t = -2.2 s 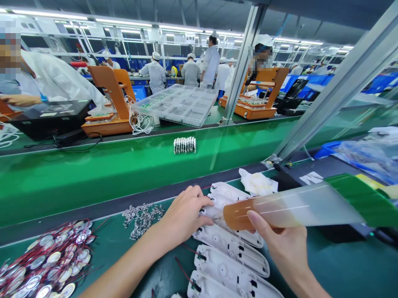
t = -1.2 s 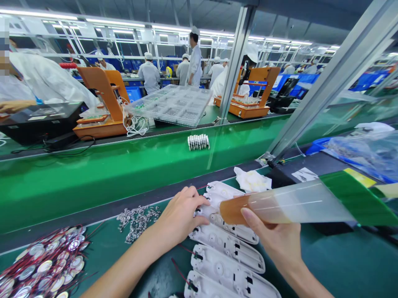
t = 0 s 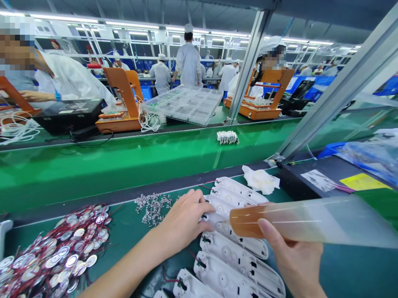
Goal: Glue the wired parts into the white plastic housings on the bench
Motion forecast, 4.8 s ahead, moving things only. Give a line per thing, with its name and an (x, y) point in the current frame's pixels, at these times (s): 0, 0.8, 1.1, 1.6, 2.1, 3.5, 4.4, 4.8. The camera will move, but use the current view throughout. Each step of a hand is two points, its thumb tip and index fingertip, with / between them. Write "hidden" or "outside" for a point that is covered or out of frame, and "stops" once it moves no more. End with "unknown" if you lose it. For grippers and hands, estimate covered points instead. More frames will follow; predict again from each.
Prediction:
translucent glue cartridge with amber adhesive: hidden (298, 216) (301, 216) (300, 218) (314, 216) (327, 257) (332, 259) (336, 255)
left hand: (210, 229)/(215, 212) (210, 229)/(215, 213) (210, 228)/(215, 213) (210, 229)/(215, 213) (208, 227)/(214, 212) (218, 260)/(223, 239) stops

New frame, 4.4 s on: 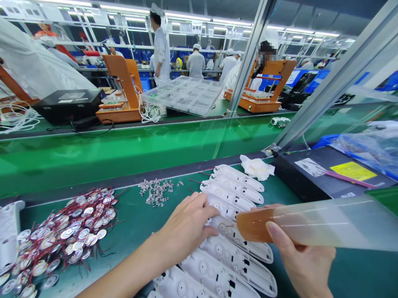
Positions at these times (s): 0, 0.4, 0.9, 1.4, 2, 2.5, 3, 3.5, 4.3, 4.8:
translucent glue cartridge with amber adhesive: (314, 224) (318, 222) (320, 270) (313, 265) (320, 266) (315, 267) (319, 267) (325, 255) (299, 294) (297, 295)
left hand: (214, 233)/(220, 217) (215, 232)/(220, 216) (214, 255)/(217, 233) (213, 254)/(217, 237) (211, 253)/(215, 236) (211, 254)/(215, 237) (212, 253)/(216, 235) (212, 254)/(215, 234) (198, 278)/(200, 257) (199, 276)/(198, 260)
right hand: (268, 214)/(272, 213) (282, 214)/(286, 212) (275, 256)/(276, 239) (266, 249)/(269, 234) (273, 246)/(275, 238) (266, 246)/(268, 233) (273, 248)/(277, 238) (307, 244)/(294, 228) (258, 282)/(254, 255) (252, 283)/(249, 259)

